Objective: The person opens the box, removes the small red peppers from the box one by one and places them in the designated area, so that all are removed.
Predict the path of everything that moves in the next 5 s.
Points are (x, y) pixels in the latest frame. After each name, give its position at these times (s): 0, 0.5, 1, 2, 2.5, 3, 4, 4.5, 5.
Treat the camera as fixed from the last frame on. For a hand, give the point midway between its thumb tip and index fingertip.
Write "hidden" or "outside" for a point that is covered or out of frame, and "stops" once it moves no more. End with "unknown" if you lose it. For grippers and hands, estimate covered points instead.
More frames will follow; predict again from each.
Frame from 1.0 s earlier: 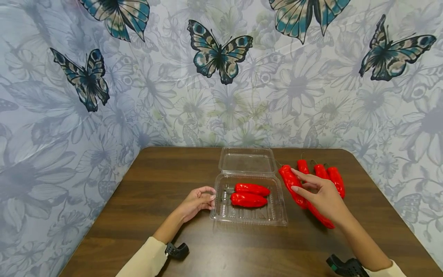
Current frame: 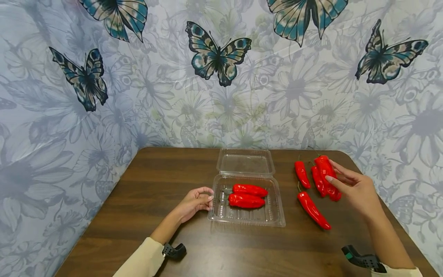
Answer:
small red pepper: (328, 177) (340, 171) (349, 169) (359, 169) (359, 174) (358, 177) (354, 185) stops
right hand: (330, 170) (346, 165) (356, 162) (362, 162) (362, 167) (361, 171) (358, 179) (355, 180) (354, 180)

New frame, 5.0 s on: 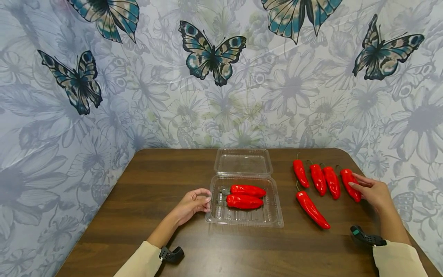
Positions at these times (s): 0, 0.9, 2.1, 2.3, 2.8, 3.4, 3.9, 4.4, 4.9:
right hand: (352, 178) (357, 178) (352, 161) (349, 160) (340, 160) (325, 161) (311, 166) (299, 171) (286, 177)

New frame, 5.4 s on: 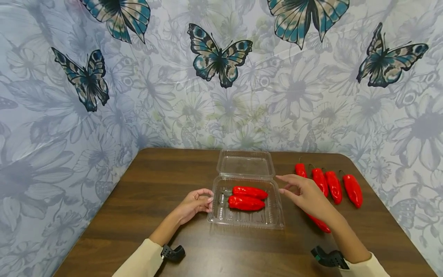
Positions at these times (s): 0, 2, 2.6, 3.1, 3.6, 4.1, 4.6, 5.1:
right hand: (279, 186) (246, 202) (246, 203) (244, 207) (244, 209) (243, 207) (246, 204) (249, 201)

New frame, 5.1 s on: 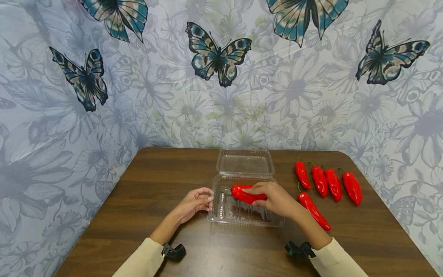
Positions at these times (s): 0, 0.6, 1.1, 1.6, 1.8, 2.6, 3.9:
small red pepper: (248, 195) (251, 190) (255, 186) (259, 183) (262, 181) (281, 181) (319, 188)
right hand: (248, 199) (252, 195) (256, 190) (260, 187) (263, 186) (283, 185) (322, 194)

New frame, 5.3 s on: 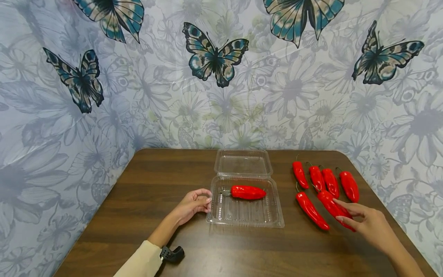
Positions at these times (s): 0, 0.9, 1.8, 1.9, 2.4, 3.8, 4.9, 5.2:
small red pepper: (336, 209) (336, 215) (333, 223) (333, 223) (331, 220) stops
right hand: (338, 211) (336, 217) (339, 220) (340, 219) (345, 210) (294, 180) (260, 182) (253, 185)

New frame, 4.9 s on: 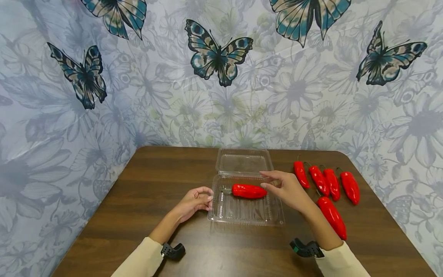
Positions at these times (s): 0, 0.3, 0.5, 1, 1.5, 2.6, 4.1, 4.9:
small red pepper: (249, 192) (249, 192) (249, 192) (248, 192) (249, 192) (248, 198) (253, 187) (259, 180)
right hand: (261, 181) (254, 185) (251, 187) (250, 189) (249, 192) (249, 201) (254, 188) (260, 183)

